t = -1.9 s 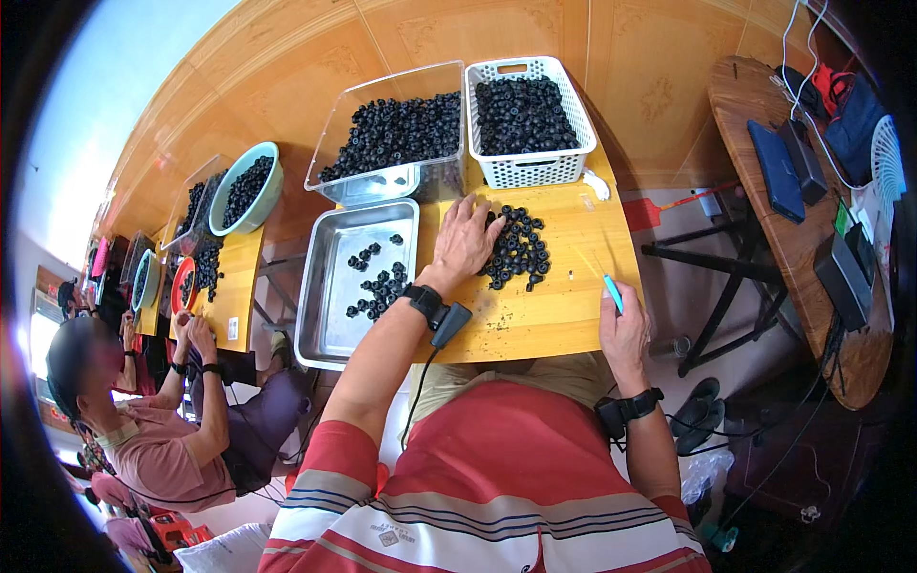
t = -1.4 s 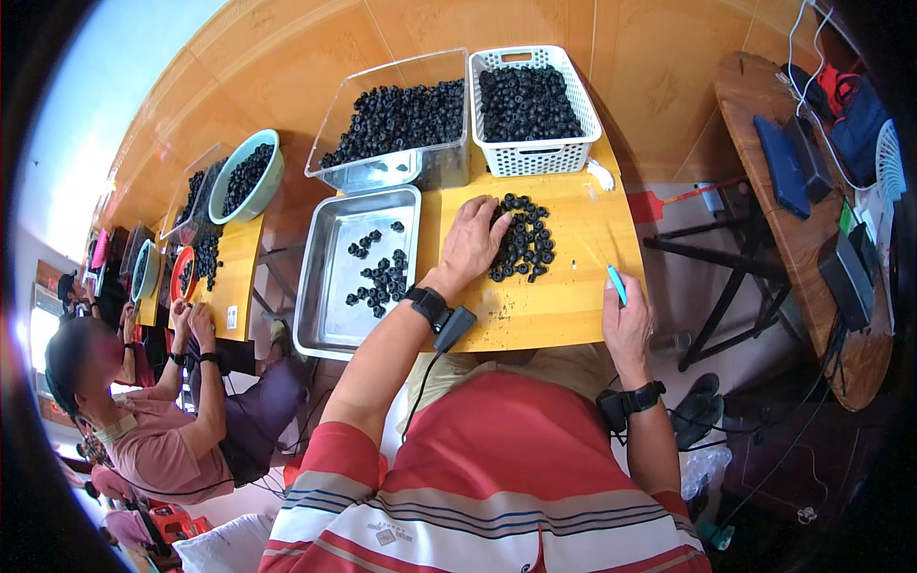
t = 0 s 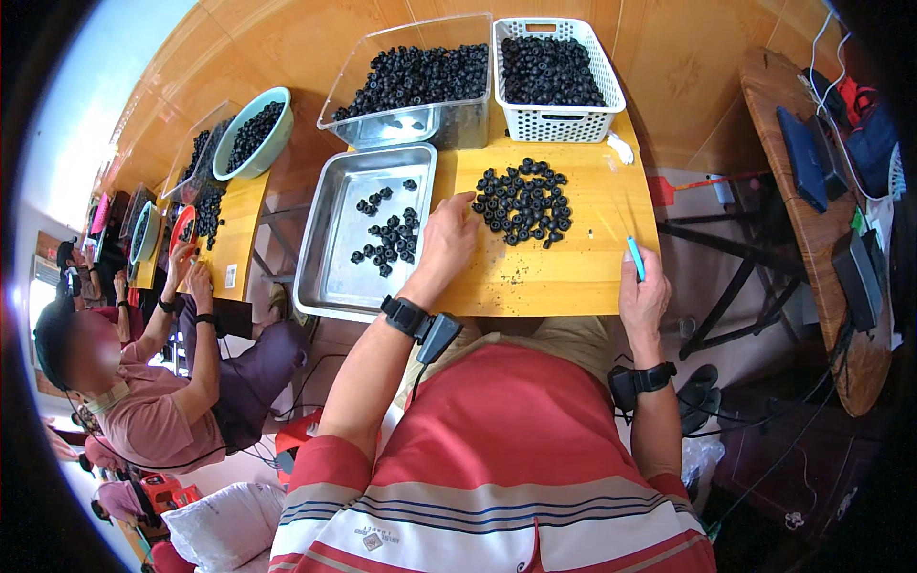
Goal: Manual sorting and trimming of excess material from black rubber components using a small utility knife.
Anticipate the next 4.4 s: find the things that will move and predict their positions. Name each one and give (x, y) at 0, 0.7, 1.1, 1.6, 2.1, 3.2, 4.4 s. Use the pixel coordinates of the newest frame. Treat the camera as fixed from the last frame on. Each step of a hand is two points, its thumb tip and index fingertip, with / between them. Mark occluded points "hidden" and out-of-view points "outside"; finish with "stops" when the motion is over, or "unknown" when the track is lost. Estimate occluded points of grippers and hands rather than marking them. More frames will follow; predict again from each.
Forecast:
utility knife with blue handle: (630, 241) (629, 241) (628, 241) (568, 232) (510, 227) (498, 269) (521, 260)
small black rubber component: hidden hidden (487, 216) (486, 238) (491, 255) (452, 288) (438, 295)
left hand: (470, 217)/(468, 192) (482, 218)/(476, 200) (483, 226)/(479, 210) (471, 238)/(485, 229) (476, 255)/(496, 246) (439, 289)/(448, 281) (424, 297)/(433, 291)
right hand: (631, 255)/(634, 248) (629, 256)/(633, 251) (629, 256)/(634, 250) (559, 252)/(562, 251) (496, 256)/(496, 260) (503, 285)/(507, 258) (523, 273)/(526, 255)

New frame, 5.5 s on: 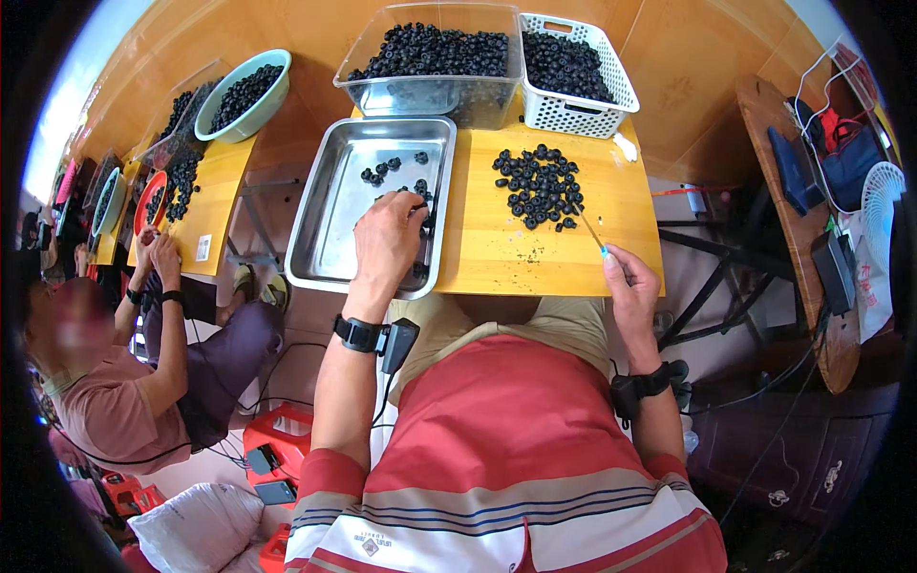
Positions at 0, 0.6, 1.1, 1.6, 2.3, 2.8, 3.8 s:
utility knife with blue handle: (602, 248) (605, 253) (616, 260) (610, 258) (591, 258) (568, 267) (574, 259)
left hand: (422, 208)/(415, 202) (502, 229)/(501, 219) (526, 237)/(523, 226) (525, 246)/(525, 231) (514, 233)/(520, 217) (518, 238)/(527, 226) (515, 247)/(524, 232)
right hand: (607, 259)/(605, 248) (611, 264)/(610, 253) (622, 273)/(621, 262) (616, 270)/(613, 261) (596, 268)/(593, 257) (574, 278)/(573, 262) (578, 273)/(577, 254)

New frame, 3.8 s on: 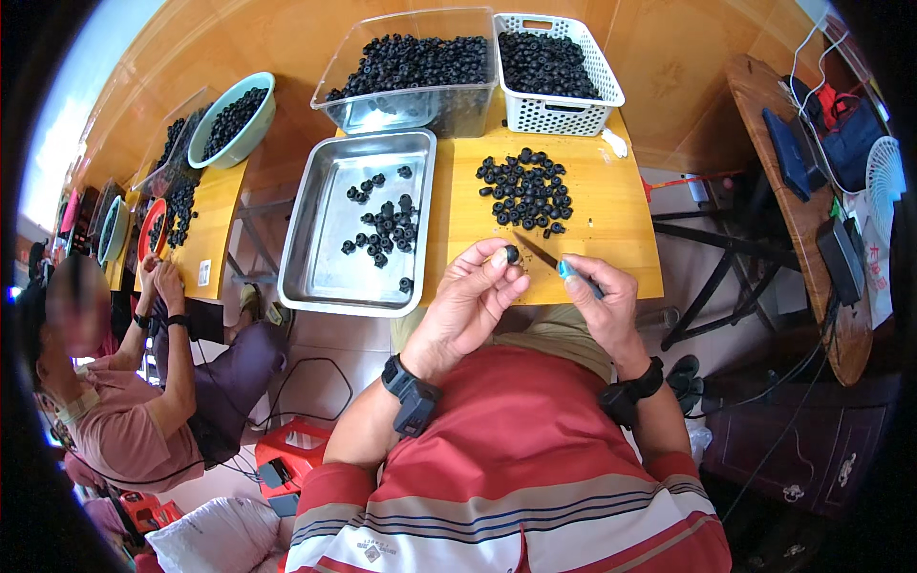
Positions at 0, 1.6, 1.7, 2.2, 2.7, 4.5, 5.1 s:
utility knife with blue handle: (560, 266) (597, 253) (597, 255) (599, 260) (597, 258) (561, 247) (533, 274)
small black rubber component: hidden hidden hidden (500, 227) (511, 240) (496, 256) (495, 255)
left hand: (495, 259)/(504, 243) (496, 235)/(495, 219) (504, 232)/(499, 218) (501, 237)/(499, 218) (516, 249)/(515, 232) (484, 260)/(494, 251) (479, 266)/(490, 246)
right hand: (565, 281)/(564, 261) (604, 262)/(603, 252) (603, 266)/(603, 254) (603, 271)/(601, 260) (602, 269)/(599, 257) (565, 260)/(562, 247) (536, 289)/(540, 262)

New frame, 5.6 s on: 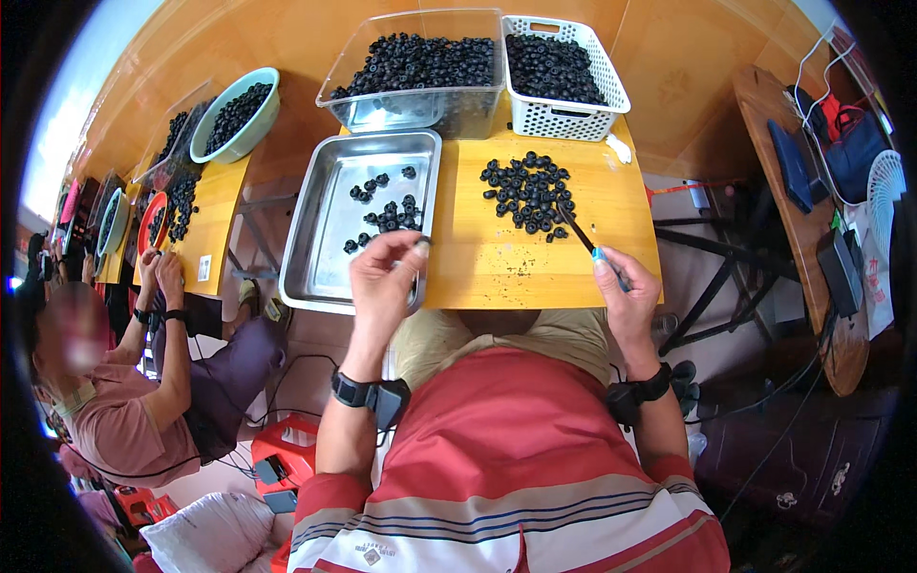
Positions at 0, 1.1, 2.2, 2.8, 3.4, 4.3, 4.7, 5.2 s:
utility knife with blue handle: (595, 251) (604, 254) (570, 266) (572, 269) (600, 239) (563, 250) (581, 248) (580, 254)
small black rubber component: (560, 233) hidden (539, 230) (538, 238) (512, 244) (478, 253) hidden hidden
left hand: (422, 248)/(421, 236) (553, 243)/(557, 238) (523, 241)/(529, 223) (521, 248)/(532, 228) (498, 247)/(509, 234) (467, 256)/(475, 239) (412, 227)/(404, 210) (486, 204)/(488, 186)
right hand: (597, 264)/(600, 249) (608, 265)/(606, 255) (574, 280)/(578, 259) (574, 286)/(584, 259) (604, 250)/(604, 239) (566, 262)/(570, 248) (585, 259)/(587, 248) (587, 264)/(586, 254)

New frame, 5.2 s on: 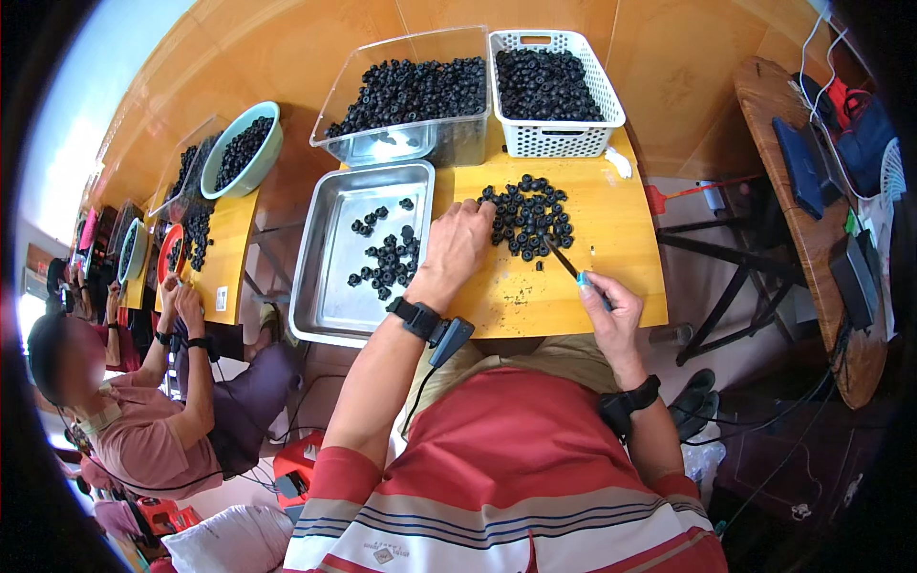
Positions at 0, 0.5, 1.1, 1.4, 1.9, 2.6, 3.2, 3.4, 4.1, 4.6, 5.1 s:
utility knife with blue handle: (579, 278) (581, 277) (567, 278) (543, 289) (544, 295) (565, 261) (515, 298) (539, 266) (590, 251) (587, 257) (581, 260)
small black rubber component: hidden (481, 231) (492, 248) (502, 255) (500, 268) (480, 285) (462, 281) (444, 289) hidden hidden hidden
left hand: (484, 230)/(485, 212) (481, 240)/(484, 230) (477, 253)/(481, 245) (485, 264)/(493, 249) (484, 278)/(493, 262) (466, 285)/(476, 275) (448, 291)/(459, 277) (431, 293)/(442, 281) (461, 220)/(457, 204) (476, 211)/(480, 200) (487, 218)/(485, 214)
right hand: (585, 289)/(586, 277) (584, 287)/(585, 276) (572, 292)/(573, 278) (549, 304)/(551, 282) (548, 310)/(556, 285) (563, 279)/(567, 263) (520, 313)/(527, 288) (541, 284)/(545, 266) (594, 262)/(594, 253) (590, 268)/(589, 260) (586, 272)/(586, 263)

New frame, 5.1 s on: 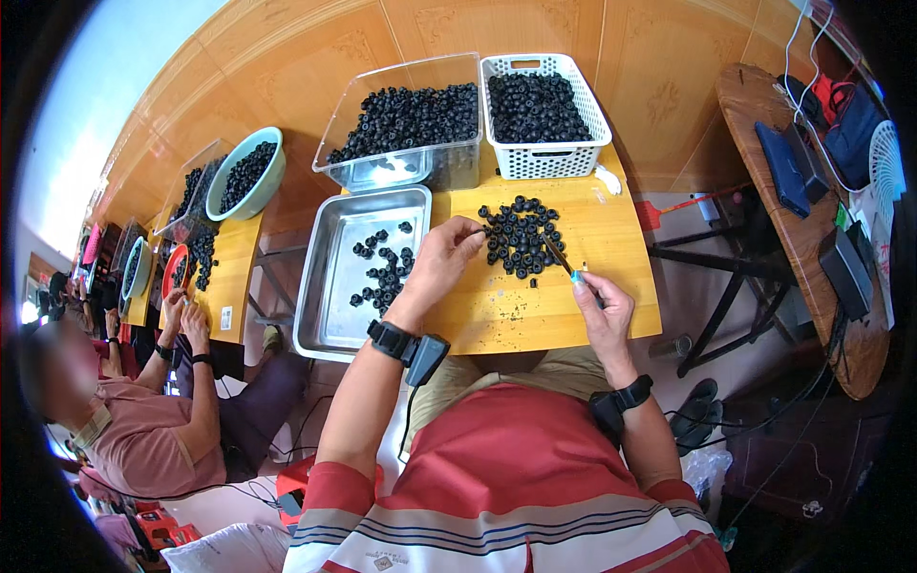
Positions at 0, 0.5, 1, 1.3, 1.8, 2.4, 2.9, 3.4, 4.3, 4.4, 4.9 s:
utility knife with blue handle: (573, 275) (545, 287) (531, 302) (566, 273) (563, 280) (571, 277) (569, 281) (563, 284) (532, 307) stops
small black rubber component: (483, 229) (479, 259) (481, 278) (472, 292) hidden hidden hidden hidden hidden hidden hidden
small black rubber component: hidden hidden hidden hidden hidden hidden hidden (488, 265) (481, 283) (479, 284) (477, 290)
left hand: (482, 238)/(480, 235) (467, 259)/(482, 248) (469, 280)/(480, 275) (458, 290)/(471, 287) (411, 289)/(410, 283) (488, 272)/(486, 260) (491, 270)/(487, 264) (476, 264)/(490, 258) (468, 285)/(479, 280) (466, 286)/(477, 281) (463, 290)/(474, 286)
right hand: (578, 286)/(578, 278) (551, 302)/(554, 287) (536, 316)/(540, 296) (570, 285)/(570, 274) (566, 292)/(567, 281) (576, 288)/(575, 280) (573, 291)/(572, 283) (567, 295)/(568, 287) (535, 321)/(540, 302) stops

